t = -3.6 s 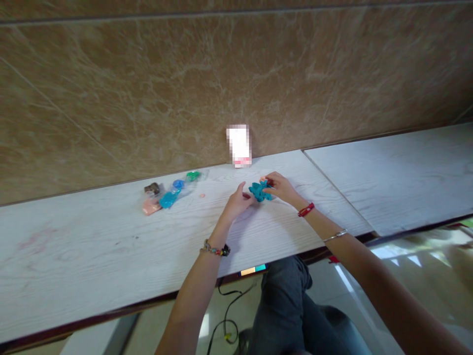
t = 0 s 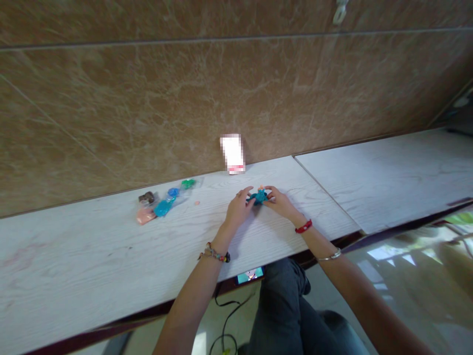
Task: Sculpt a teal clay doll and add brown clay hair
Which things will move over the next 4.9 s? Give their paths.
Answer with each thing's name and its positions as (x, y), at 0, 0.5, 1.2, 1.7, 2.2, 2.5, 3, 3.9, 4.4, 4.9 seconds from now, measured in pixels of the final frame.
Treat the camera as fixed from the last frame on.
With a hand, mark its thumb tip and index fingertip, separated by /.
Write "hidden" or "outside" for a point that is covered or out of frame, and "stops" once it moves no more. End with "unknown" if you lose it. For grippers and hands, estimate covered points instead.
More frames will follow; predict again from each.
left hand: (253, 200)/(253, 188) (253, 202)/(254, 194) (250, 198)/(248, 188) (256, 208)/(258, 205) (256, 205)/(257, 205) (256, 205)/(257, 204) (257, 206)/(258, 206) (256, 206)/(258, 203) (256, 215)/(262, 207) (248, 201)/(249, 196)
right hand: (265, 203)/(263, 190) (265, 197)/(262, 191) (264, 198)/(261, 191) (264, 206)/(259, 205) (261, 210)/(259, 203) (261, 209)/(261, 202) (263, 208)/(263, 203) (262, 208)/(263, 202) (262, 209)/(260, 205) (255, 195)/(256, 189)

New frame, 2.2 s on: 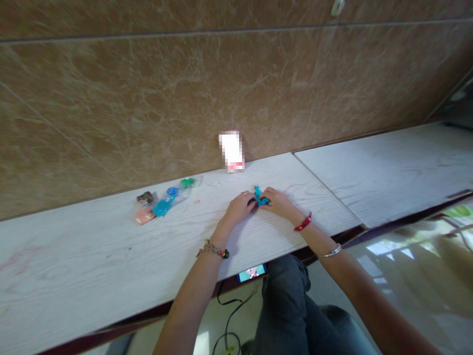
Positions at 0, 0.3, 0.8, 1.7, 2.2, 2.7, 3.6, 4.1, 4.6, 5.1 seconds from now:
teal clay doll: (259, 197) (260, 197) (260, 197) (261, 196) (258, 197) (257, 198) (253, 186) (253, 189) (256, 189) (250, 190)
left hand: (256, 202)/(258, 203) (256, 202)/(257, 201) (257, 203)/(259, 203) (257, 203)/(259, 200) (257, 212)/(262, 204) (248, 198)/(249, 193) (247, 196)/(247, 182) (246, 196)/(245, 182) (251, 197)/(251, 194) (244, 193)/(245, 183)
right hand: (262, 207)/(259, 201) (262, 206)/(261, 199) (263, 205)/(264, 200) (263, 205)/(263, 199) (263, 206)/(261, 202) (255, 192)/(256, 187) (254, 186)/(254, 180) (257, 191)/(254, 182) stops

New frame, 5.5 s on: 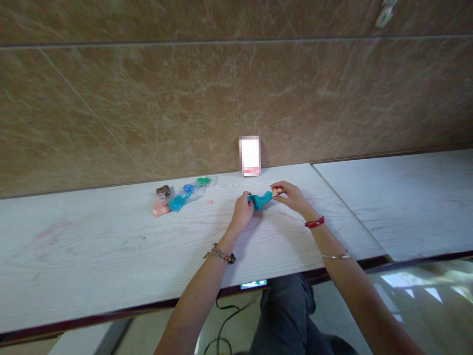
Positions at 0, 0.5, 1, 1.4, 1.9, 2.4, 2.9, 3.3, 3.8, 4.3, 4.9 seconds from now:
left hand: (250, 202)/(253, 196) (260, 194)/(263, 189) (261, 195)/(265, 193) (258, 194)/(258, 195) (257, 197)/(260, 195) (254, 207)/(263, 197) (257, 213)/(261, 212) (256, 211)/(262, 201) (258, 209)/(268, 202) (256, 206)/(262, 199) (257, 210)/(263, 207)
right hand: (273, 198)/(270, 188) (262, 197)/(261, 177) (267, 197)/(264, 180) (268, 197)/(264, 182) (269, 196)/(265, 181) (267, 195)/(264, 181) (263, 199)/(260, 185) (269, 203)/(266, 199) (271, 197)/(270, 193) (270, 204)/(266, 195) (271, 200)/(270, 196)

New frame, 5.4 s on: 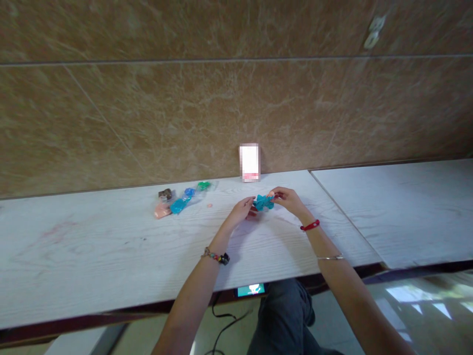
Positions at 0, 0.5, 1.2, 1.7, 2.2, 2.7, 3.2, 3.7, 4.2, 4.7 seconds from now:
teal clay doll: (264, 202) (249, 184) (247, 186) (247, 186) (247, 186) (247, 186) (247, 186) (248, 189) stops
left hand: (253, 200)/(257, 198) (243, 178)/(247, 180) (239, 187)/(242, 182) (224, 196)/(229, 193) (215, 195)/(220, 190) (205, 200)/(210, 197) (209, 204)/(212, 204) (216, 204)/(219, 202) (240, 193)/(240, 185) (244, 194)/(238, 183)
right hand: (269, 202)/(269, 198) (252, 181)/(251, 176) (248, 182)/(248, 177) (259, 183)/(257, 177) (250, 184)/(253, 176) (258, 179)/(262, 173) (252, 178)/(253, 173) (250, 187)/(248, 183) stops

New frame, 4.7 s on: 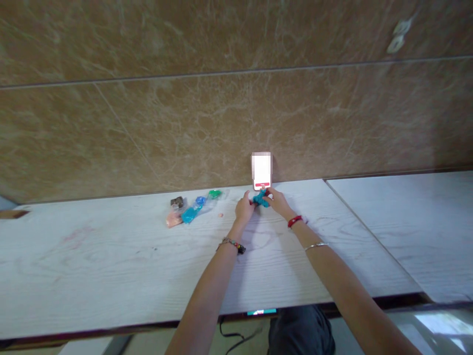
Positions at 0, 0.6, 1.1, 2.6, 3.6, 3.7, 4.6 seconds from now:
left hand: (256, 203)/(250, 191) (253, 202)/(254, 189) (236, 205)/(238, 197) (259, 197)/(261, 192) (244, 202)/(245, 196) (237, 205)/(238, 199) (258, 196)/(260, 196)
right hand: (264, 197)/(262, 195) (264, 199)/(262, 190) (271, 197)/(272, 187) (266, 202)/(263, 191) (276, 191)/(274, 184) (274, 193)/(271, 186) (265, 194)/(263, 194)

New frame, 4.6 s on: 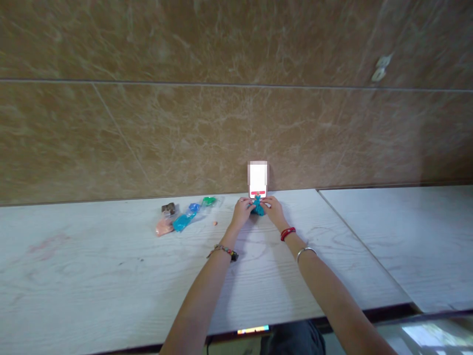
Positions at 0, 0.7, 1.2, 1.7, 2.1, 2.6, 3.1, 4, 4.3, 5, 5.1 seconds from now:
bag of teal clay: (182, 222) (182, 222) (182, 222) (182, 222) (182, 222) (187, 220) (197, 220) (199, 225) stops
small peach clay piece: (216, 223) hidden hidden hidden (233, 222) hidden hidden hidden hidden hidden hidden
left hand: (254, 205)/(255, 205) (235, 216)/(236, 212) (216, 224)/(217, 223) (225, 222)/(228, 220) (237, 224)/(235, 219) (194, 216)/(185, 207) (198, 223)/(198, 212) (201, 225)/(203, 216) stops
right hand: (261, 203)/(258, 203) (270, 206)/(265, 204) (234, 227)/(228, 227) (242, 221)/(237, 220) (238, 227)/(236, 225) (223, 224)/(222, 225) (206, 221)/(202, 216) (205, 225)/(206, 225) (210, 222)/(212, 224) (209, 228)/(208, 228) (208, 228)/(208, 229)

